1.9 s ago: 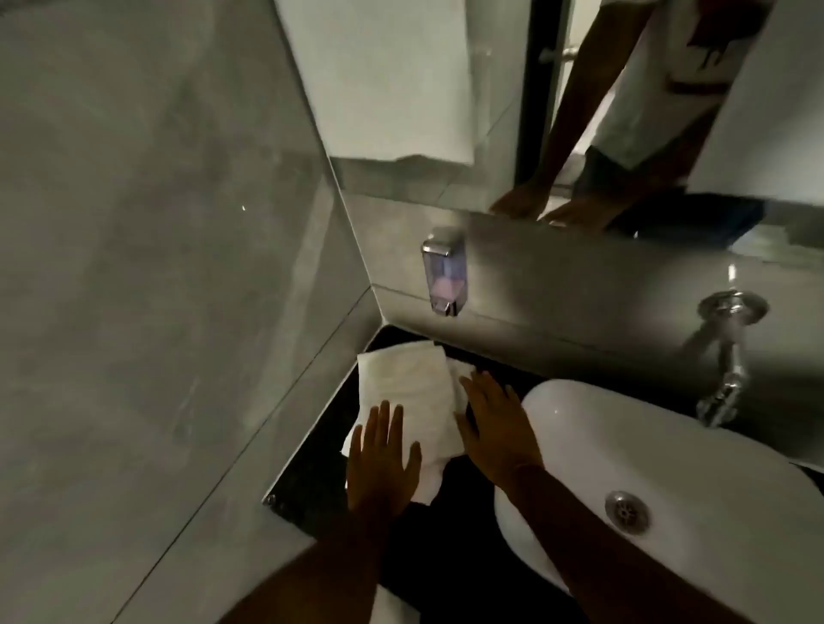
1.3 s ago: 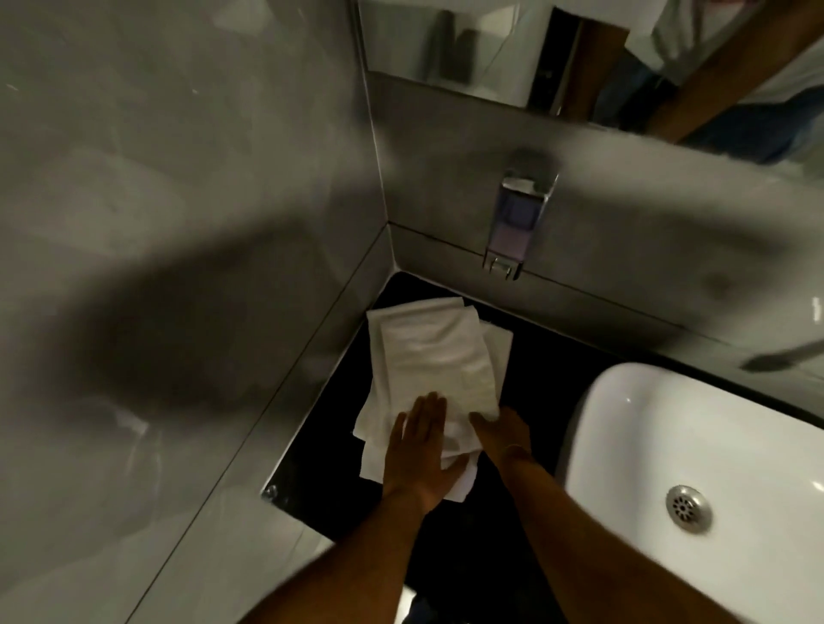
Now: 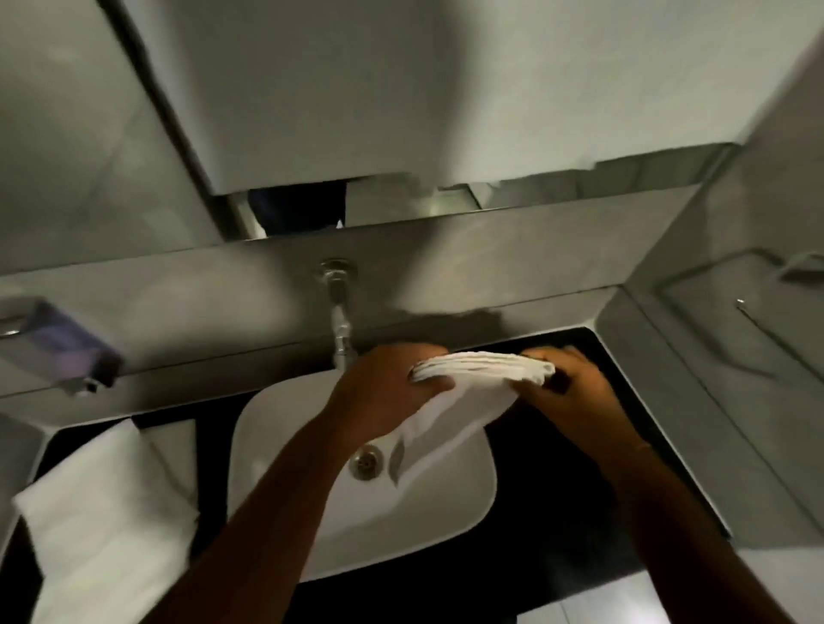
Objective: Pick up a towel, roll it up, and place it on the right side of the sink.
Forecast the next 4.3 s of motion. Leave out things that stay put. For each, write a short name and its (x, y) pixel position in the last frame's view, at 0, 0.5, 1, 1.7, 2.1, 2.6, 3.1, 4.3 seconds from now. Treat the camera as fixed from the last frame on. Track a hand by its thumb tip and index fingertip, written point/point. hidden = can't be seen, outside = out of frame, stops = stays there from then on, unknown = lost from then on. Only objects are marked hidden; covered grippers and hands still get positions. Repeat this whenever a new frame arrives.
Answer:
white hand towel: (461, 399) (606, 412) (572, 442) (576, 442) (580, 459) (590, 463) (569, 441) (601, 345)
left hand: (455, 372)/(458, 362) (576, 448)/(577, 442) (547, 481)/(547, 470) (573, 485)/(568, 471) (560, 490)/(562, 475) (575, 487)/(554, 475) (554, 457)/(543, 428) (589, 468)/(587, 422)
right hand: (511, 382)/(513, 366) (642, 462)/(633, 440) (605, 483)/(602, 460) (597, 484)/(584, 458) (593, 509)/(588, 494) (595, 480)/(582, 461) (563, 465)/(559, 438) (593, 375)/(581, 350)

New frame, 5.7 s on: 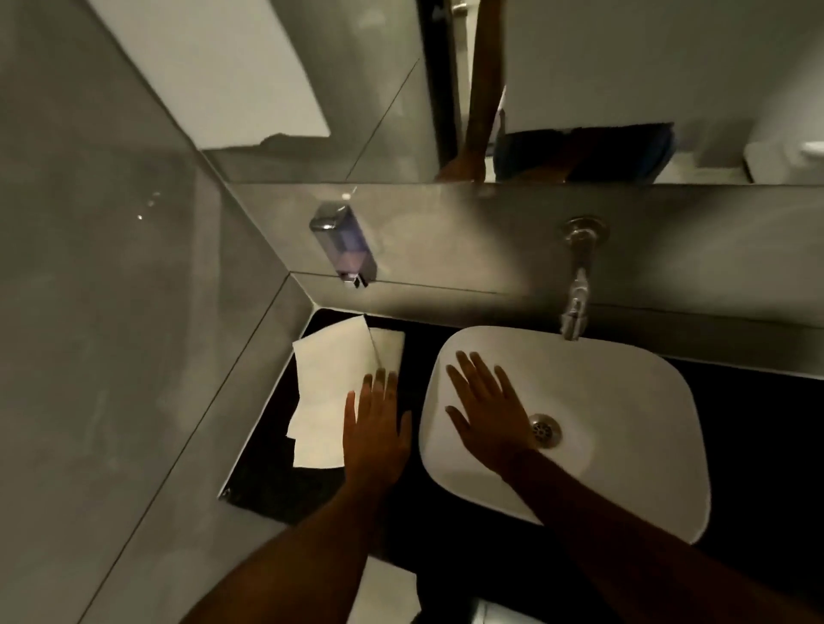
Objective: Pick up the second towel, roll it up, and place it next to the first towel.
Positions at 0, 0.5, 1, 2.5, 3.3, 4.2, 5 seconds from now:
white hand towel: (335, 373) (335, 373) (342, 373) (419, 412) outside (788, 514) (779, 520)
left hand: (409, 410)/(389, 376) (378, 418)/(364, 386) (344, 382)/(346, 375) (432, 424)/(456, 302) outside (816, 558)/(818, 530) (781, 604)/(785, 563)
right hand: (452, 406)/(455, 366) (384, 420)/(389, 393) (380, 413)/(383, 394) (423, 426)/(446, 378) outside outside outside

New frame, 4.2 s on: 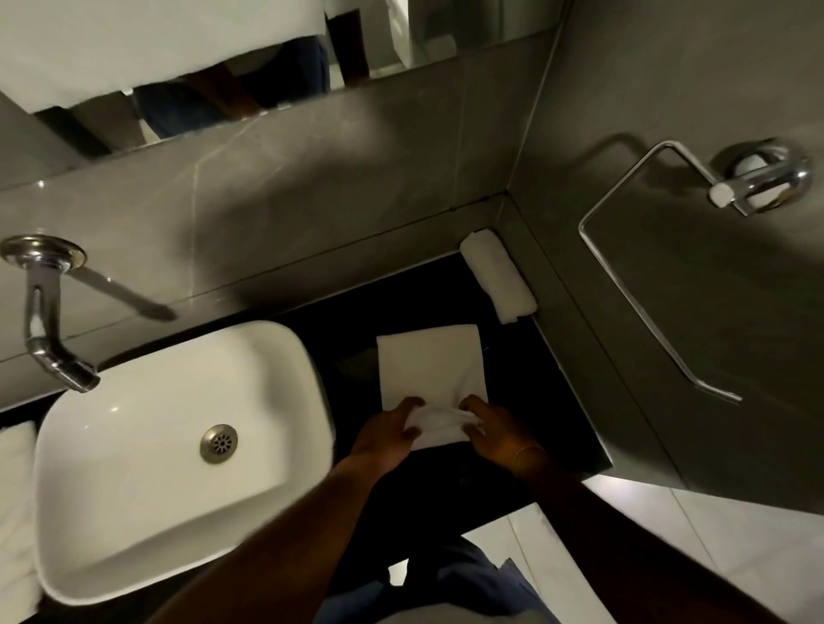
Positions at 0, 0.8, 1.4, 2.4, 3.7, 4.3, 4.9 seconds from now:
white hand towel: (433, 382) (436, 384) (435, 382) (431, 370) (416, 394) (423, 419) (413, 426)
left hand: (421, 426)/(423, 399) (420, 470)/(422, 432) (430, 425)/(423, 412) (414, 423)/(423, 413) (421, 442)/(416, 413) (423, 471)/(420, 429) (401, 408)/(403, 389)
right hand: (463, 428)/(462, 414) (474, 442)/(461, 419) (470, 443)/(463, 423) (470, 405)/(455, 395) (439, 405)/(435, 399) (447, 444)/(437, 416) (441, 450)/(424, 408)

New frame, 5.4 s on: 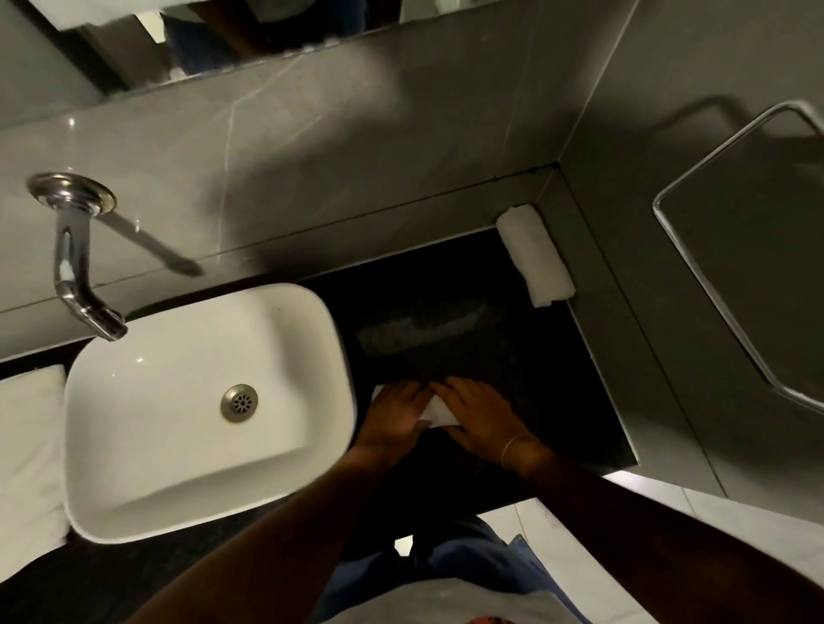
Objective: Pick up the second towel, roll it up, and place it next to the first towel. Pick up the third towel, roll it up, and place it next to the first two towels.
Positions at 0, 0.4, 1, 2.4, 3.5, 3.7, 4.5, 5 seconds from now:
white hand towel: (433, 407) (431, 349) (490, 259) stops
white hand towel: (31, 466) (31, 466) (31, 466) (31, 466) (24, 469) outside (332, 470) (421, 326)
left hand: (431, 423)/(427, 397) (434, 381)/(436, 343) (427, 407)/(432, 362) (82, 443)/(54, 407) (11, 541)/(17, 509) outside (243, 485)/(257, 444) (430, 404)/(436, 381)
right hand: (444, 429)/(438, 386) (452, 399)/(433, 364) (499, 306)/(491, 280) (144, 420)/(143, 378) (15, 555)/outside outside (312, 441)/(316, 437) (499, 385)/(494, 381)

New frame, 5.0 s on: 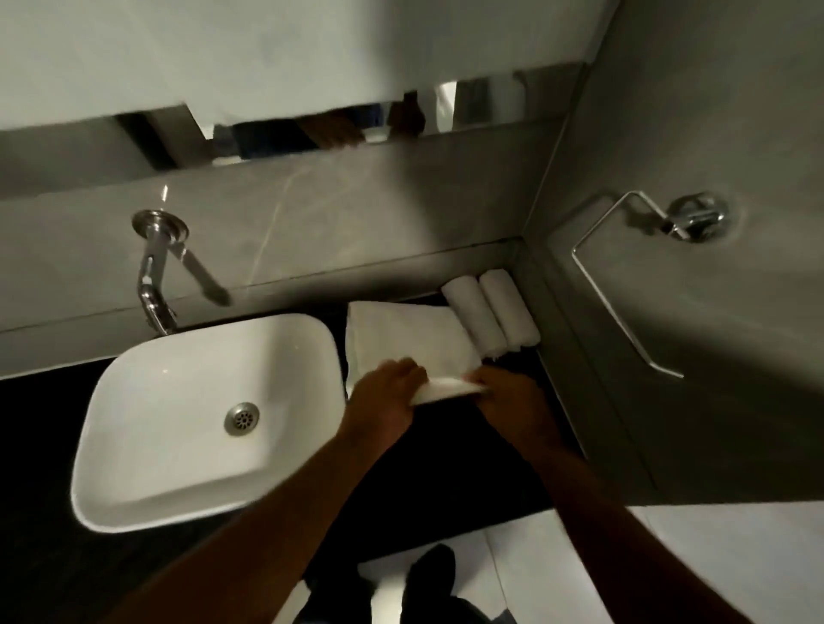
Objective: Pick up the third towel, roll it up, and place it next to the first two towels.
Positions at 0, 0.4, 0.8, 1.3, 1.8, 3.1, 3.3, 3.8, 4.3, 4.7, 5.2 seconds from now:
white hand towel: (409, 351) (425, 417) (423, 409) (422, 410) (424, 405) (424, 423) (424, 421) (424, 418) (420, 427) (406, 393) (433, 384)
left hand: (413, 405)/(419, 386) (416, 493)/(424, 484) (419, 461)/(415, 445) (408, 454)/(398, 437) (417, 462)/(429, 445) (426, 442)/(428, 422) (423, 468)/(427, 427) (420, 448)/(415, 415) (417, 435)/(419, 398) (415, 415)/(383, 407) (452, 400)/(422, 394)
right hand: (469, 391)/(465, 389) (473, 484)/(462, 469) (457, 452)/(464, 439) (459, 492)/(445, 464) (450, 450)/(439, 434) (450, 458)/(447, 426) (444, 450)/(445, 425) (445, 438)/(438, 406) (433, 458)/(430, 405) (420, 428)/(431, 412) (444, 429)/(467, 393)

